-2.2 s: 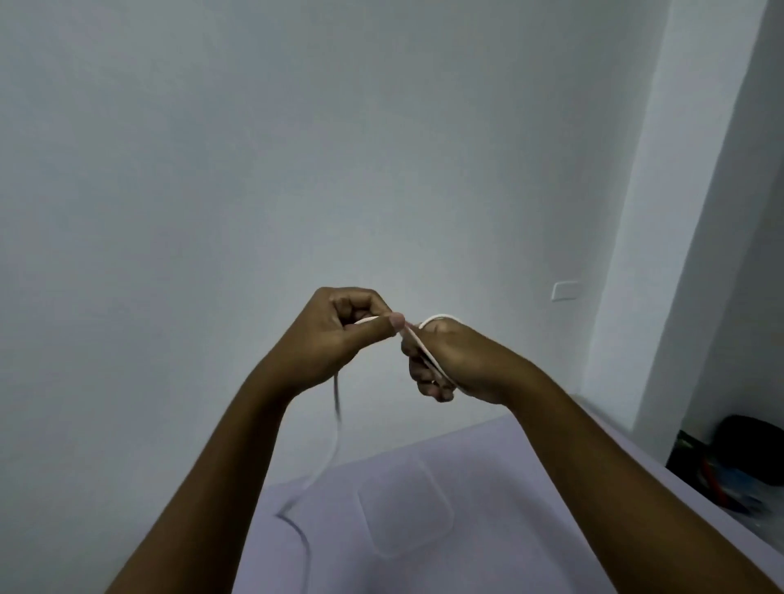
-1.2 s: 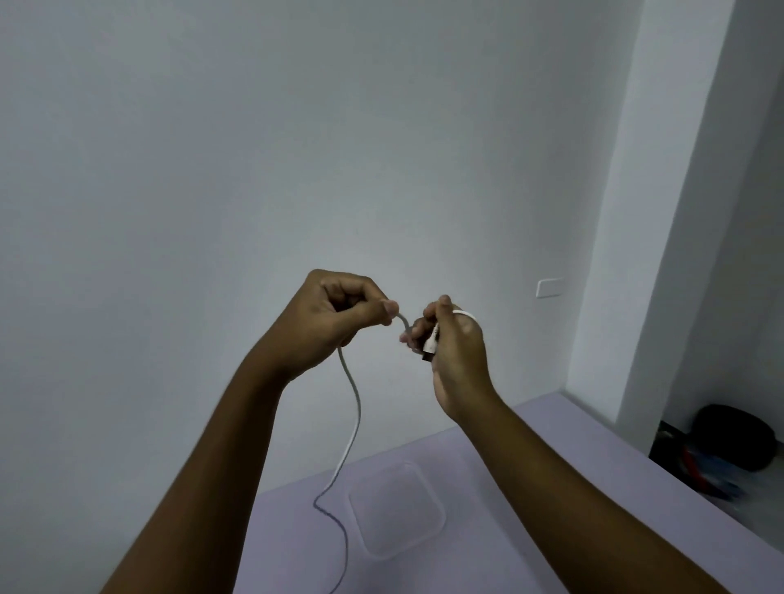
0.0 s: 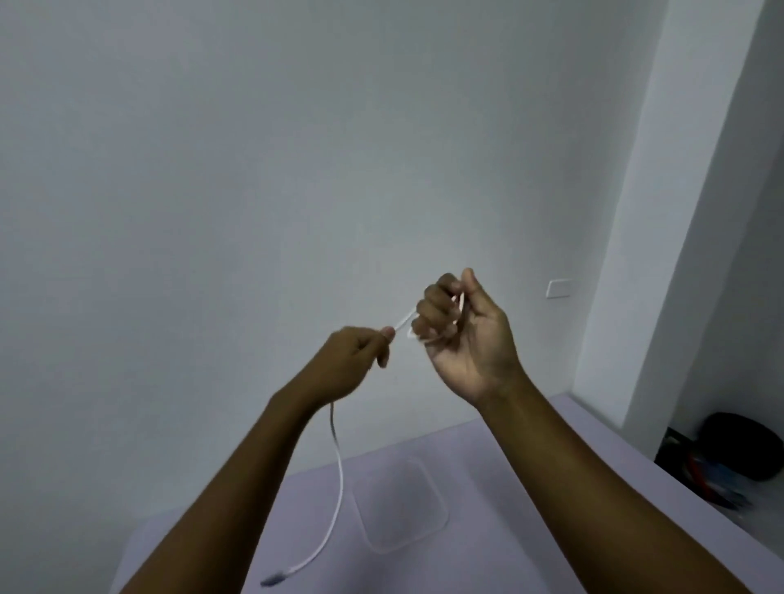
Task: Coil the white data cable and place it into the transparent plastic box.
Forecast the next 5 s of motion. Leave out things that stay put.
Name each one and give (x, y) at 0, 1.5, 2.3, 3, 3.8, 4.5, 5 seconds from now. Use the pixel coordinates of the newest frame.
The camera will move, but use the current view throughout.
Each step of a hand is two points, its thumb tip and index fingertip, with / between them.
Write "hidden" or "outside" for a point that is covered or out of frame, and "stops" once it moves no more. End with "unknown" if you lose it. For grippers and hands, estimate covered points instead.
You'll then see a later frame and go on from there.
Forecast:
white data cable: (407, 320) (392, 374) (407, 396) (408, 351) (429, 381) (410, 365) (408, 402)
left hand: (394, 328)/(380, 366) (373, 372)/(377, 375) (387, 381)/(403, 373) (377, 346)/(392, 337) (411, 368)/(424, 367) (396, 352)/(406, 352) (395, 407)/(404, 394)
right hand: (459, 271)/(454, 298) (384, 398)/(401, 399) (413, 383)/(435, 390) (382, 363)/(377, 377) (427, 374)/(413, 407) (424, 360)/(423, 359) (416, 389)/(414, 382)

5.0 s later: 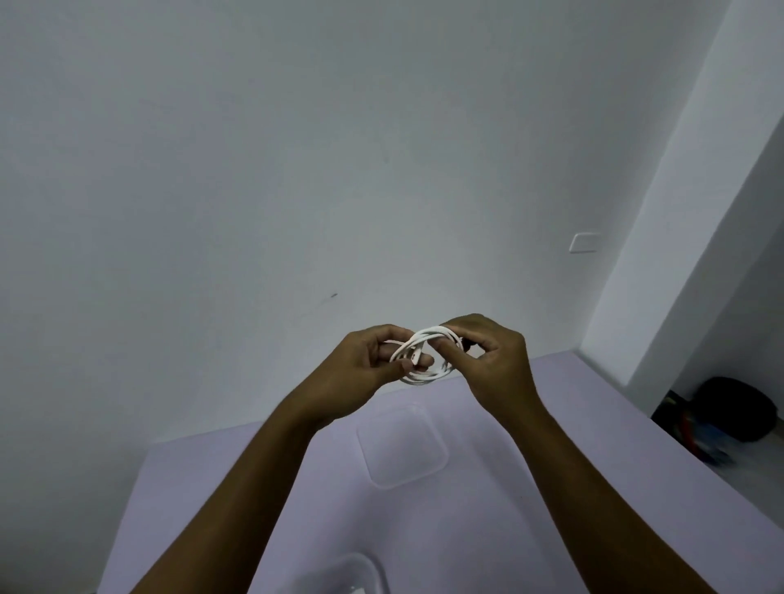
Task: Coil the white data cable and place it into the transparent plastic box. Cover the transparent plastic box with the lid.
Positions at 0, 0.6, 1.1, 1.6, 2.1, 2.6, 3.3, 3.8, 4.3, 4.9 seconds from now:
white data cable: (425, 354) (401, 360) (365, 447) outside outside outside stops
transparent plastic lid: (402, 446) (402, 446) (402, 446) (402, 446) (402, 446) (402, 446) (402, 438) (405, 430) (379, 456) (321, 592)
left hand: (412, 359)/(423, 346) (393, 338)/(394, 324) (346, 434)/(347, 419) outside outside (359, 499)/(355, 496) (372, 458)/(363, 461) (353, 439)/(356, 434) (310, 487)/(315, 466) outside
right hand: (436, 340)/(434, 333) (417, 348)/(408, 358) (375, 448)/(366, 445) outside outside (400, 512)/(396, 510) (434, 443)/(442, 431) (438, 425)/(446, 411) (436, 423)/(421, 429) (374, 549)/(385, 572)

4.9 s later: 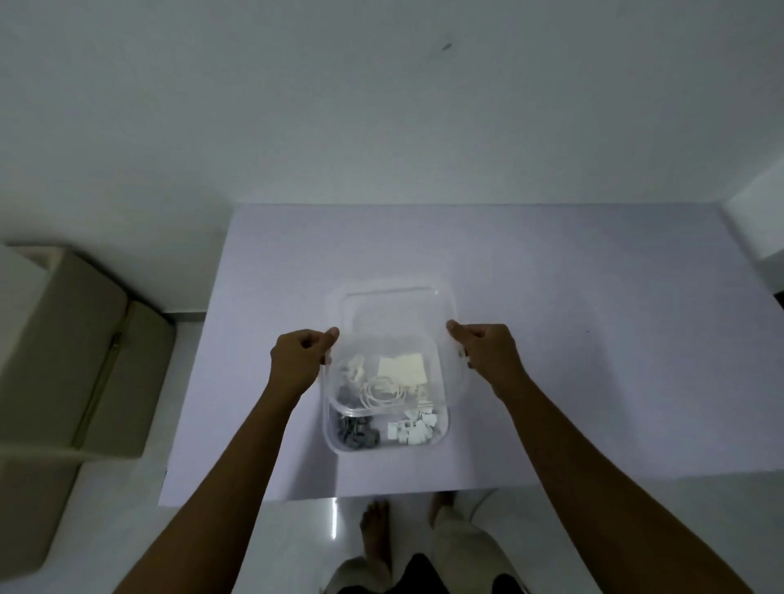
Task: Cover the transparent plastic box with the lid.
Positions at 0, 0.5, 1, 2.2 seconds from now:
white data cable: (382, 392) (382, 392) (382, 392) (508, 268)
transparent plastic lid: (394, 348) (382, 390) (385, 388) (522, 254)
transparent plastic box: (386, 397) (386, 397) (384, 396) (513, 266)
left hand: (335, 333)/(328, 357) (330, 372)/(319, 402) (335, 367)/(333, 379) (477, 247)/(474, 259)
right hand: (448, 329)/(452, 350) (434, 375)/(441, 399) (433, 368)/(442, 389) (564, 242)/(563, 247)

